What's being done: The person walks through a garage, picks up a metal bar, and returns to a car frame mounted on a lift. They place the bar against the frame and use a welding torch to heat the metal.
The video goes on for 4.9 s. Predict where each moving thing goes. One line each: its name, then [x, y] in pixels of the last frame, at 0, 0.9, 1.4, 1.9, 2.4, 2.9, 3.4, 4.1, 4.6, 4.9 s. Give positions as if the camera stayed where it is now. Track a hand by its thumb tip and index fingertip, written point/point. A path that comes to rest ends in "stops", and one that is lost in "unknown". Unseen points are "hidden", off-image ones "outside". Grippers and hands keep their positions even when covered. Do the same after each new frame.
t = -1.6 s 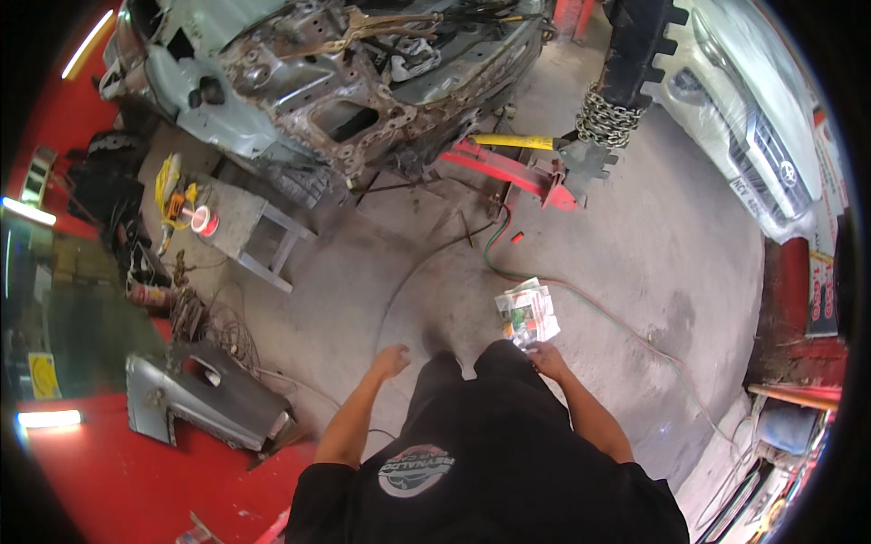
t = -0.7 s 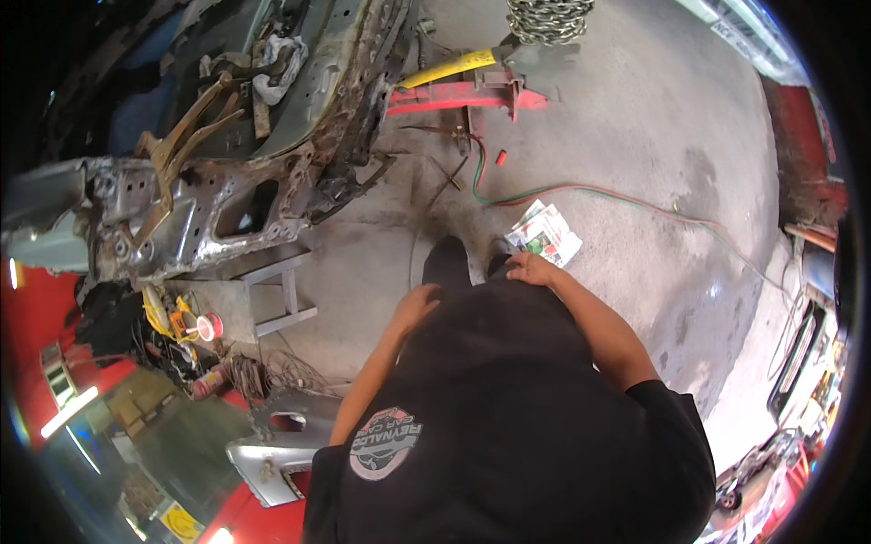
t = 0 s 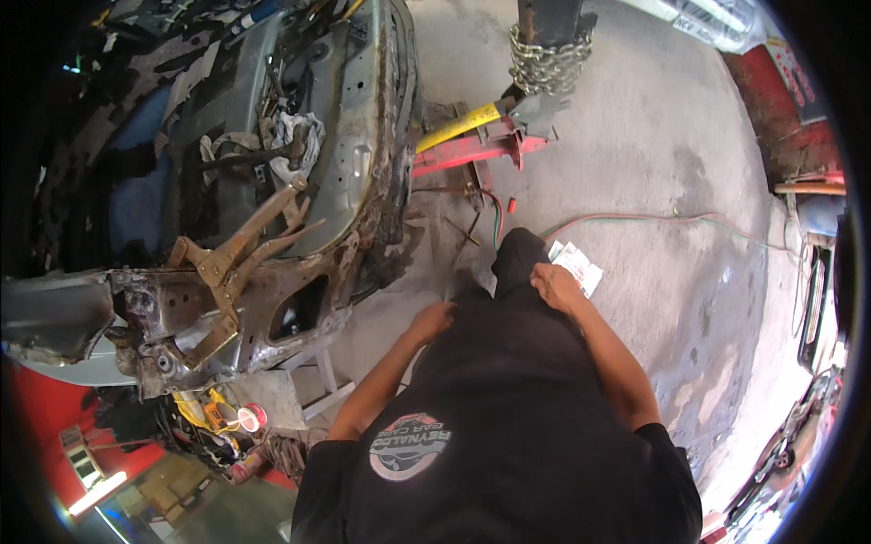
left hand: [450, 321]/[453, 307] [517, 267]/[514, 262] [510, 283]/[510, 286] [505, 294]/[503, 292] [537, 266]/[533, 271] [507, 277]/[505, 279] [503, 240]/[501, 239] [480, 228]/[471, 222] [402, 212]/[390, 204] [370, 202]/[354, 183]
right hand: [536, 281]/[538, 281] [576, 178]/[577, 181] [559, 211]/[557, 216] [556, 227]/[557, 226] [566, 195]/[565, 198] [514, 212]/[511, 211] [495, 225]/[487, 224] [457, 194]/[446, 195] [421, 181]/[409, 190] [381, 171]/[368, 182]

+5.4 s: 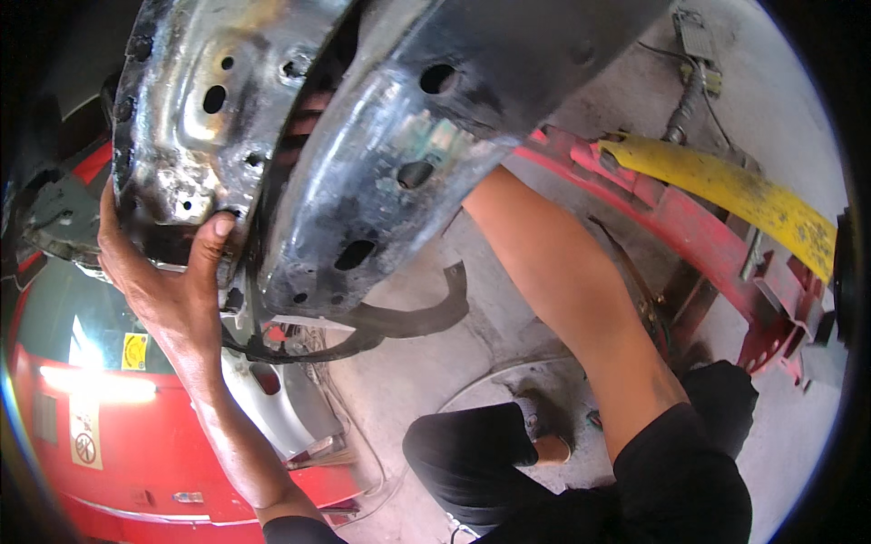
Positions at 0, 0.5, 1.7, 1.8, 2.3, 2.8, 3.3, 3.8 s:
left hand: [228, 209]/[111, 182] [238, 215]/[110, 186] [257, 190]/[122, 160] [254, 193]/[124, 165] [260, 318]/[194, 279] [409, 270]/[288, 208] [515, 441]/[519, 420] [469, 441]/[462, 423]
right hand: [389, 78]/[360, 81] [381, 88]/[355, 91] [507, 233]/[491, 229] [498, 252]/[486, 247] [588, 379]/[589, 359] [591, 359]/[585, 334] [597, 349]/[590, 326] [596, 345]/[591, 328]

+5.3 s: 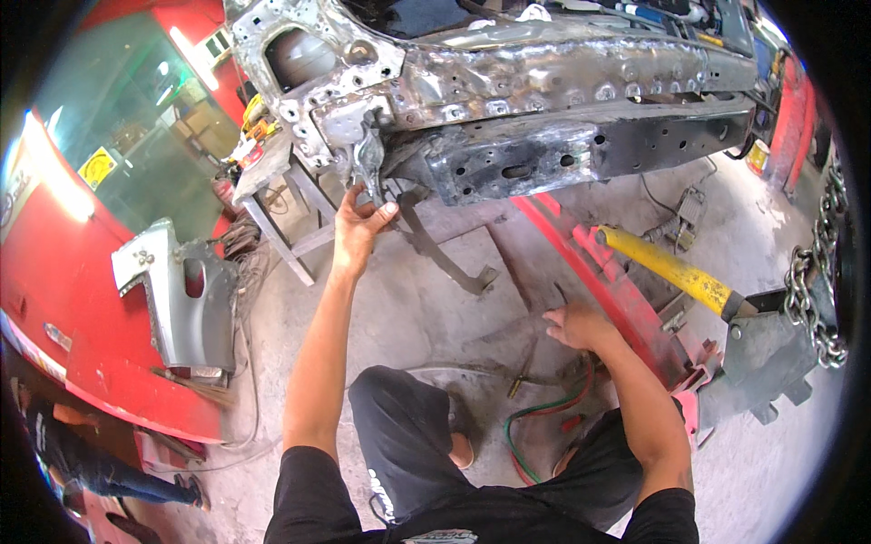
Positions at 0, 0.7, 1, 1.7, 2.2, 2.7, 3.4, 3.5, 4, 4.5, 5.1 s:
bent dark sheet-metal strip: [423, 243] [430, 235] [400, 240] [418, 227] [428, 232] stops
left hand: [392, 205]/[371, 189] [414, 203]/[374, 181] [382, 206]/[346, 186] [405, 217]/[362, 188] [424, 340]/[419, 323] [434, 323]/[433, 311] [491, 177]/[456, 132] [493, 173]/[454, 127] [485, 269]/[485, 228] [429, 361]/[426, 353] [420, 388]/[422, 373]
right hand: [549, 332]/[548, 316] [540, 332]/[538, 316] [542, 330]/[543, 317] [544, 333]/[542, 317] [564, 334]/[562, 317] [546, 360]/[545, 343] [553, 366]/[549, 347] [550, 369]/[545, 350] [566, 338]/[568, 321] [569, 323]/[564, 306] [498, 41]/[496, 23]

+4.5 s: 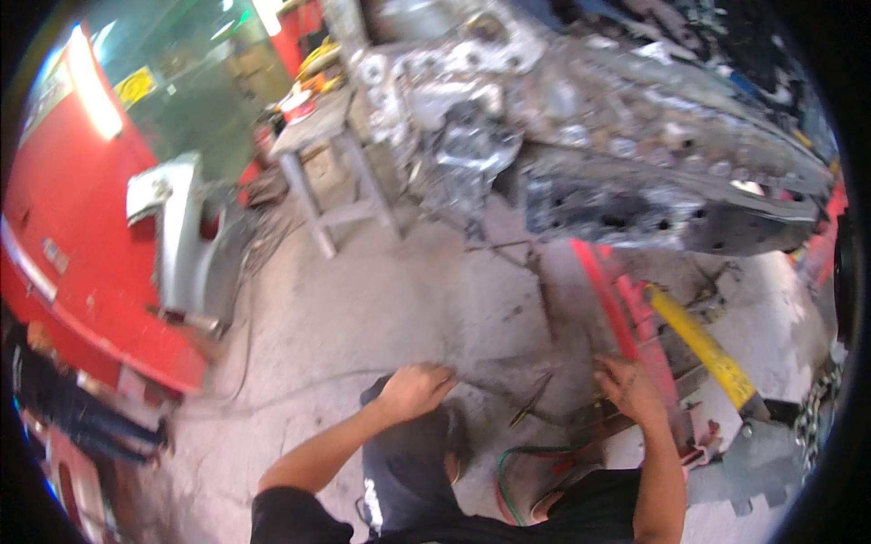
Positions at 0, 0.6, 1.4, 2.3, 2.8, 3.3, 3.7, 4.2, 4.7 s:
left hand: [452, 385]/[450, 375] [436, 411]/[441, 394] [457, 428]/[462, 410] [427, 410]/[441, 418] [403, 389]/[412, 394] outside unknown
right hand: [603, 378]/[601, 359] [643, 79]/[643, 58] [652, 415]/[657, 386] outside outside outside unknown

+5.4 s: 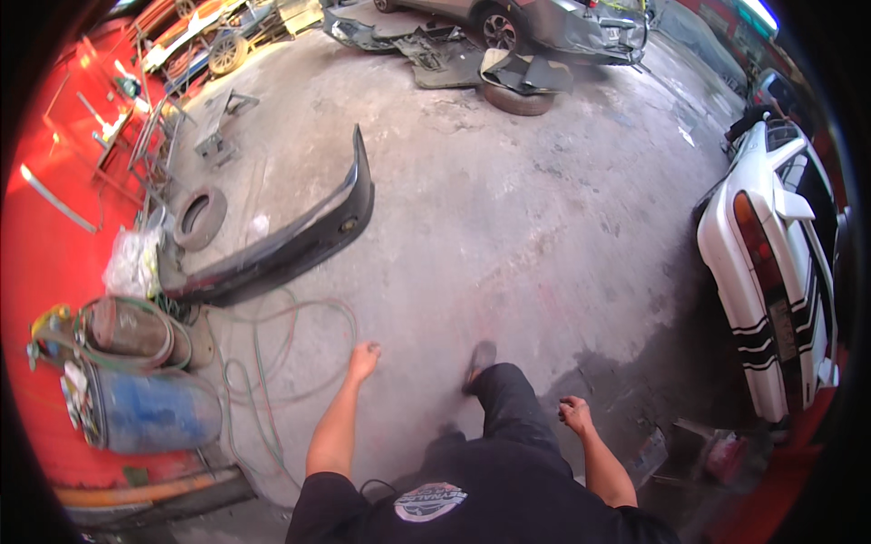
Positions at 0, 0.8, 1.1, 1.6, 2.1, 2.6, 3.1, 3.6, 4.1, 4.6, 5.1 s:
left hand: [378, 350]/[377, 347] [368, 224]/[370, 232] [349, 133]/[351, 139] [325, 80]/[326, 85] [303, 74]/[304, 78] [268, 59]/[270, 62] [262, 63]/[262, 65] [224, 61]/[224, 63] [221, 65]/[222, 66] [198, 71]/[199, 72] [196, 71]/[197, 73]
right hand: [561, 407]/[559, 403] [472, 132]/[472, 132] [456, 111]/[458, 115] [421, 64]/[424, 68] [349, 41]/[349, 44] [334, 45]/[335, 49] [274, 32]/[275, 33] [275, 42]/[277, 44] [241, 40]/[241, 41] [230, 51]/[231, 52] [212, 55]/[213, 56]

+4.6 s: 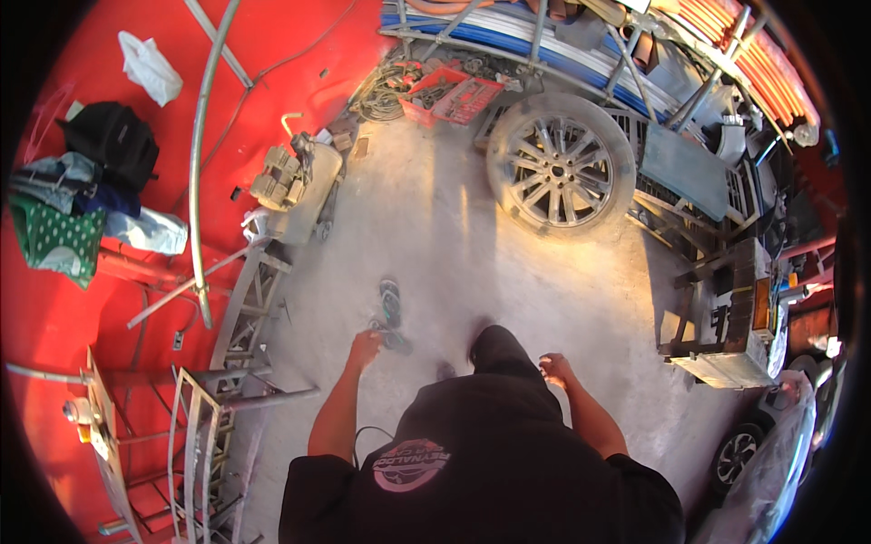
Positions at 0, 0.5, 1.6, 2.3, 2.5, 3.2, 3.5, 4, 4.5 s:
large locking C-clamp pliers: [467, 99] [467, 99] [465, 94] [467, 79] [462, 110] [599, 334] [667, 429] outside hidden
left hand: [380, 336]/[382, 337] [403, 231]/[403, 235] [457, 118]/[452, 116] [447, 94]/[442, 94] [440, 116]/[437, 117] [553, 278]/[537, 279] [616, 377]/[595, 380] outside outside
right hand: [538, 367]/[538, 361] [512, 194]/[513, 195] [390, 241]/[379, 246] [396, 197]/[397, 204] [439, 167]/[439, 178] [607, 386]/[603, 385] [633, 512]/[636, 504] outside unknown

